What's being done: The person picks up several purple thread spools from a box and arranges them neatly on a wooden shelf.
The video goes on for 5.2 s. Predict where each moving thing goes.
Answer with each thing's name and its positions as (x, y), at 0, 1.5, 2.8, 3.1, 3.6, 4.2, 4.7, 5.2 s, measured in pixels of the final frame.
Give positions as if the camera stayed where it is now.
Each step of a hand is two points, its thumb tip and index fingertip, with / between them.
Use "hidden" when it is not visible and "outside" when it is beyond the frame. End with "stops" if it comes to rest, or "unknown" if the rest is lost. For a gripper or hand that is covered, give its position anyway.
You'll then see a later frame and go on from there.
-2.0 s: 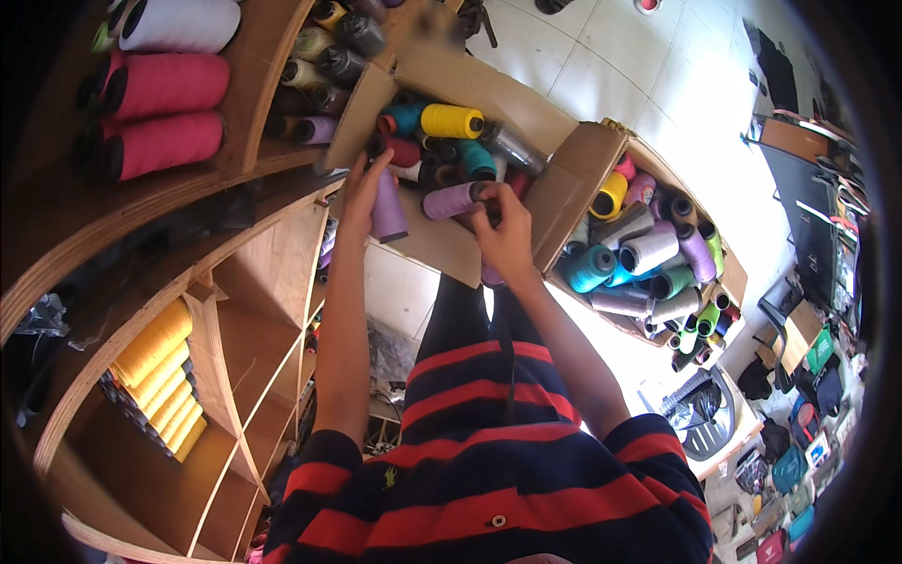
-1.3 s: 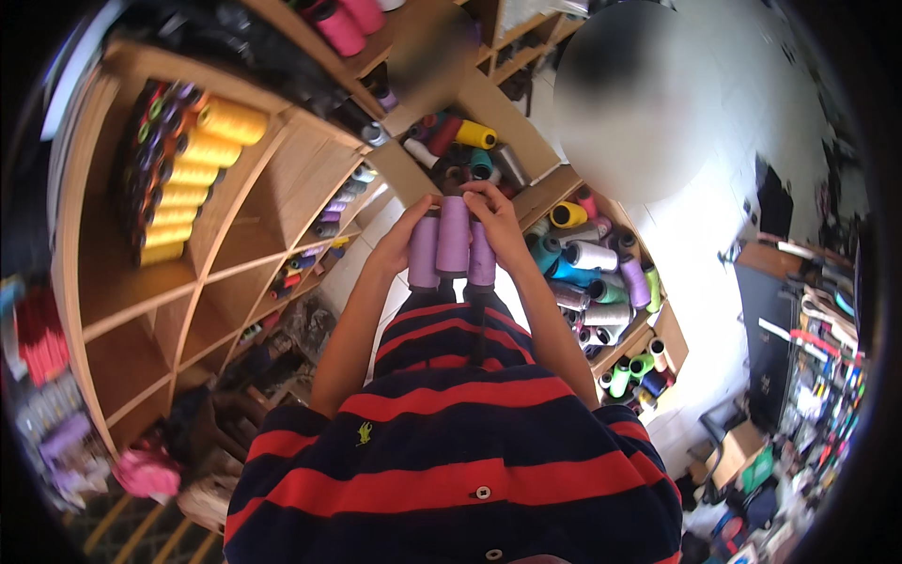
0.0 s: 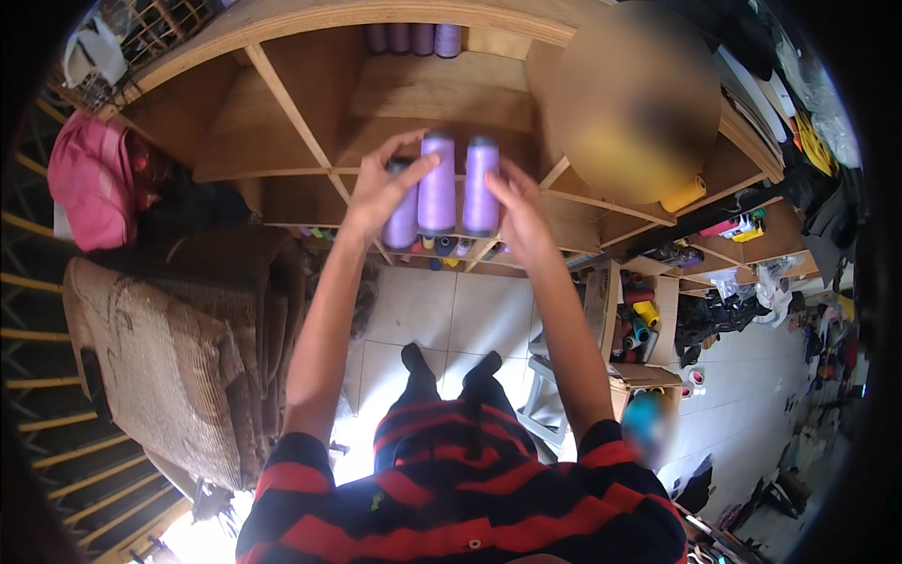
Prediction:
lavender thread spool: (400, 206) (389, 116) (389, 116) (386, 116) (388, 115) (389, 114) (371, 100) (370, 97)
lavender thread spool: (437, 185) (426, 89) stops
lavender thread spool: (481, 186) (468, 37) (490, 83) (481, 86) stops
lavender thread spool: (448, 39) (448, 39) (448, 39) (437, 38) (423, 37) stops
lavender thread spool: (423, 38) (423, 38) (423, 38) (423, 38) (423, 38) (423, 39) (461, 52) (466, 53)
left hand: (440, 159)/(428, 137) (403, 102)/(400, 100) (403, 102)/(399, 100) (400, 103)/(397, 100) (401, 101)/(398, 99) (401, 101)/(397, 97) (386, 84)/(375, 84) (388, 84)/(374, 83)
right hand: (483, 177)/(482, 155) (466, 54)/(481, 44) (481, 48)/(501, 47) (454, 54)/(469, 50) (453, 42)/(477, 33) (428, 22)/(436, 12) (461, 34)/(458, 30) (469, 29)/(492, 24)

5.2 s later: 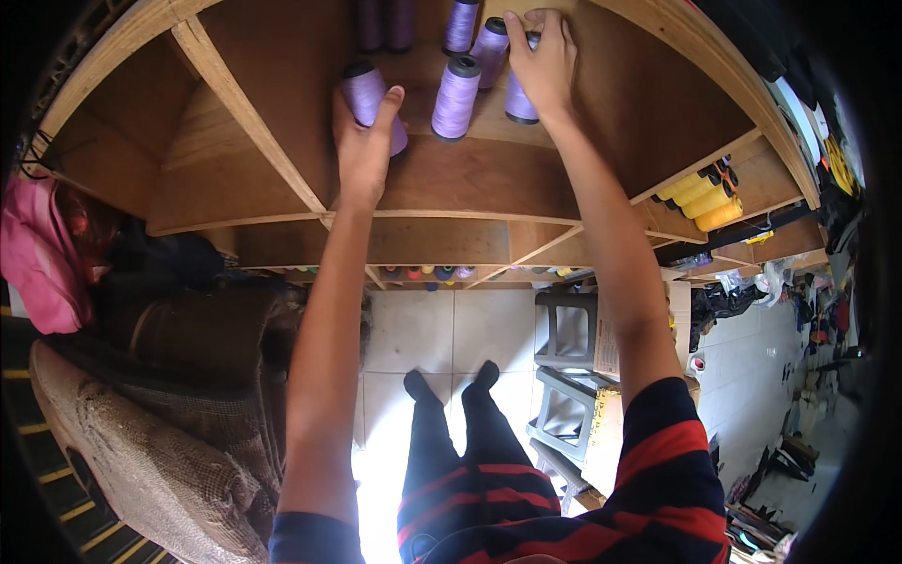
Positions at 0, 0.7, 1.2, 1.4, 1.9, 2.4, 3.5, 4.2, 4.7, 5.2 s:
lavender thread spool: (372, 107) (384, 105) (389, 95) (393, 95) (393, 94) (402, 90) (416, 86) (403, 89) (398, 91) (390, 93)
lavender thread spool: (455, 97) (455, 97) (455, 97) (455, 97) (455, 97) (455, 97) (455, 97) (499, 41) (486, 28) (475, 10)
lavender thread spool: (523, 90) (519, 99) (472, 96) stops
lavender thread spool: (461, 25) (461, 25) (456, 25) (454, 24) (430, 24) (423, 20) stops
lavender thread spool: (488, 52) (488, 52) (488, 52) (488, 52) (488, 52) (489, 50) (475, 23) (441, 18) stops
left hand: (399, 89)/(376, 88) (413, 98)/(393, 96) (419, 98)/(397, 95) (423, 99)/(399, 95) (422, 98)/(397, 94) (428, 92)/(405, 83) (441, 92)/(417, 85) (431, 97)/(408, 96) (428, 99)/(405, 97) (419, 101)/(399, 96)
right hand: (503, 19)/(529, 15) (524, 41)/(535, 48) outside (459, 10)/(483, 0) (433, 6)/outside (502, 40)/(506, 26) outside (515, 20)/(523, 6) (505, 19)/(512, 7) (448, 54)/(446, 53)

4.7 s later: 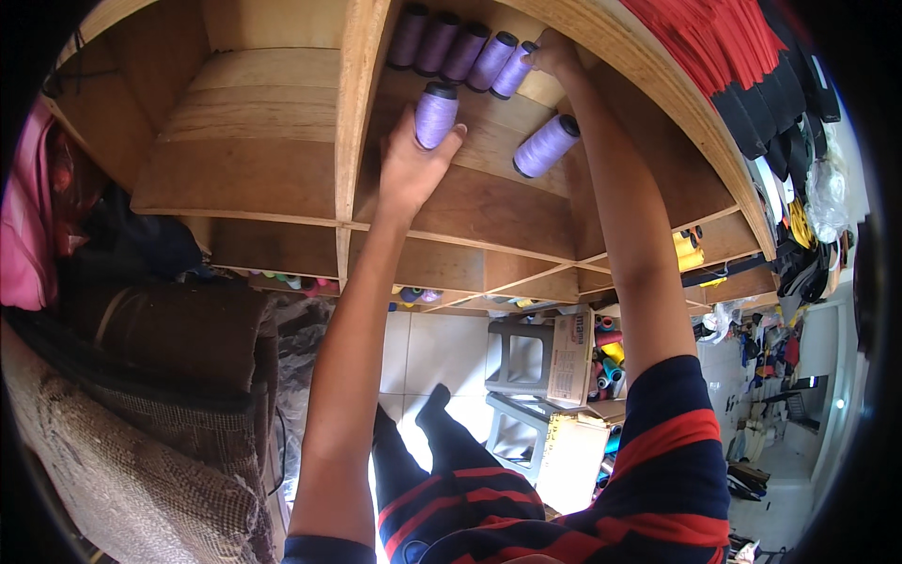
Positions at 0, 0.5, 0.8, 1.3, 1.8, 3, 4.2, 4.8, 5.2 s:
lavender thread spool: (435, 116) (428, 116) (439, 115) (436, 117) (440, 116) (438, 116) (446, 124) (504, 126) (516, 128)
lavender thread spool: (514, 70) (524, 58) (524, 58) (524, 58) (518, 71) (532, 79) (523, 80) stops
lavender thread spool: (545, 147) (545, 147) (545, 147) (545, 147) (545, 147) (545, 147) (571, 144) (560, 147) (570, 126)
left hand: (464, 130)/(438, 122) (455, 130)/(433, 120) (465, 131)/(440, 120) (462, 130)/(440, 119) (465, 131)/(442, 122) (464, 131)/(441, 119) (438, 127)/(426, 107) (497, 142)/(480, 112) (493, 154)/(485, 113)
right hand: (527, 64)/(534, 54) (472, 87)/(468, 85) (471, 89)/(464, 76) (491, 66)/(494, 55) (521, 49)/(529, 31) (539, 60)/(547, 60) (514, 153)/(539, 148) (502, 162)/(522, 147) (516, 136)/(537, 131)

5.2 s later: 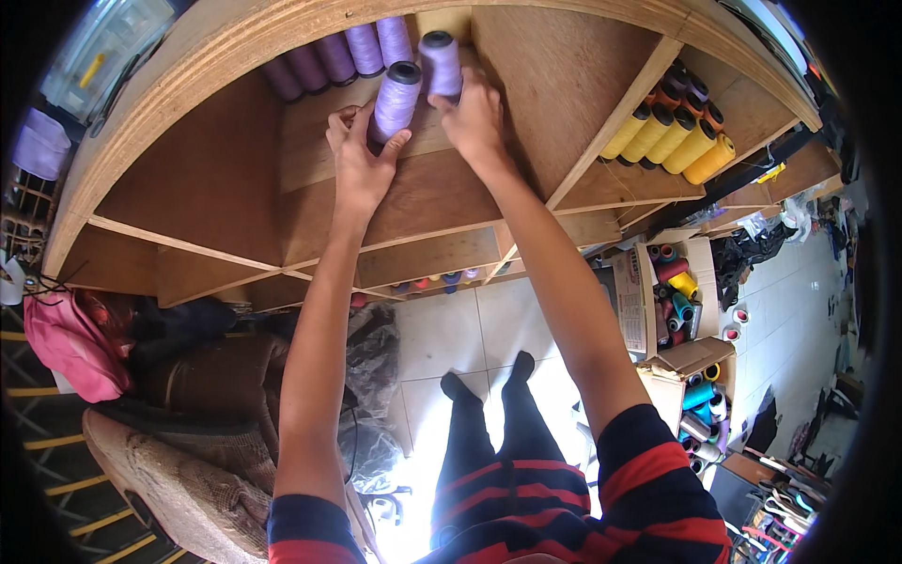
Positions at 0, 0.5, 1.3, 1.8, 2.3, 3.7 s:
lavender thread spool: (395, 103) (389, 99) (429, 47) (431, 39) (434, 49) (426, 45)
lavender thread spool: (441, 66) (446, 61) (474, 71) (469, 71) (462, 47) (458, 42)
left hand: (408, 132)/(377, 99) (412, 127)/(382, 102) (442, 53)/(404, 44) (436, 50)/(414, 48) (444, 69)/(430, 68) (419, 150)/(410, 114)
right hand: (433, 98)/(456, 80) (444, 89)/(475, 71) (444, 99)/(483, 93) (444, 99)/(483, 91) (448, 63)/(476, 60) (404, 134)/(420, 102)

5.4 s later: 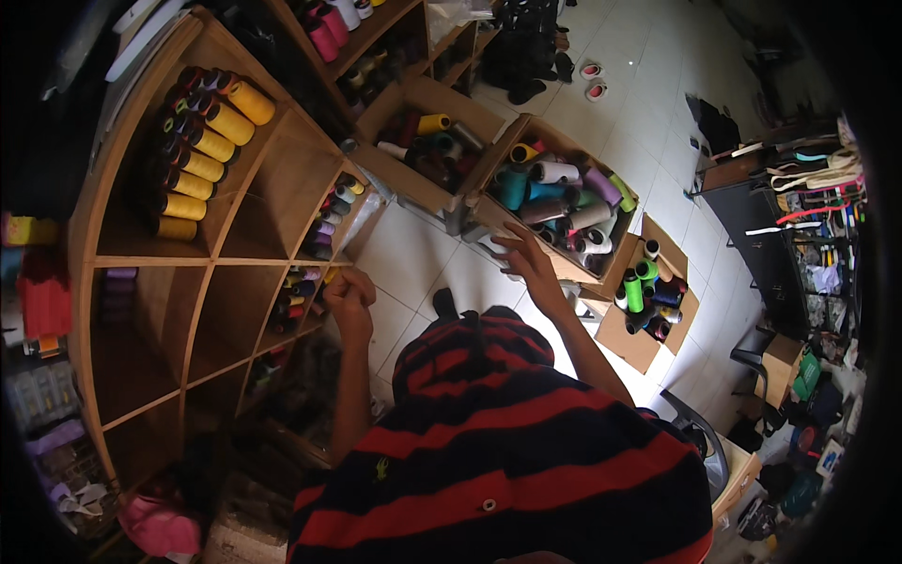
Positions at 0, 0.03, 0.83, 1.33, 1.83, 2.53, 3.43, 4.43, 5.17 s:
white thread spool: (393, 149) (393, 149) (393, 149) (393, 149) hidden hidden (405, 154) (385, 139) (455, 120)
dark red thread spool: (410, 130) (410, 130) (410, 130) (410, 130) (410, 130) hidden (470, 137) (471, 126) (471, 126)
left hand: (360, 283)/(361, 287) (356, 275)/(359, 276) (361, 161)/(361, 156) (397, 140)/(394, 145) (383, 156)/(384, 152) (381, 158)/(388, 151) (408, 157)/(405, 151) (372, 151)/(378, 141) (402, 157)/(411, 148)
right hand: (511, 255)/(507, 226) (504, 253)/(503, 220) (442, 150)/(440, 123) (424, 160)/(426, 163) (380, 143)/(381, 135) (390, 145)/(386, 134) (470, 144)/(486, 137) (412, 161)/(410, 161) (452, 130)/(464, 127)

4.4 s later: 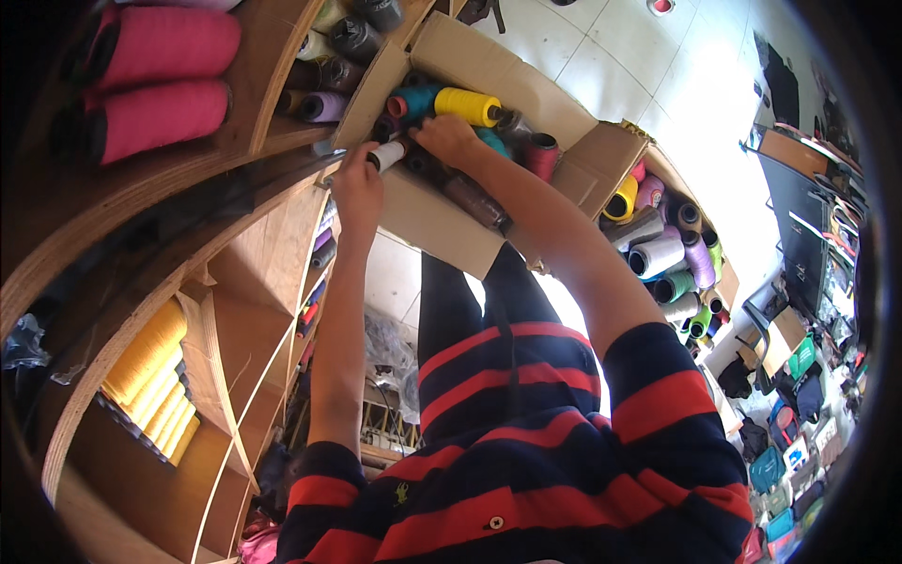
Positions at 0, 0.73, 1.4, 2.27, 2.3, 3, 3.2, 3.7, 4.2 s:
white thread spool: (388, 154) (529, 157) (508, 180) hidden hidden (510, 196) stops
pair of dark purple thread spools: hidden hidden hidden (416, 140) (416, 141) (392, 202) (398, 201) (424, 179) (391, 218)
left hand: (368, 166)/(375, 143) (418, 161)/(431, 141) (411, 162)/(434, 144) (411, 169)/(424, 153) (411, 169)/(424, 153) (374, 244)/(368, 220) (379, 243)/(371, 217) (412, 205)/(404, 166) (373, 259)/(366, 233)
right hand: (432, 148)/(428, 144) (514, 155)/(533, 139) (511, 174)/(517, 159) (485, 159)/(493, 145) (482, 158)/(489, 143) (452, 127)/(444, 119) (430, 103)/(419, 94) (438, 160)/(408, 126) (426, 143)/(409, 133)

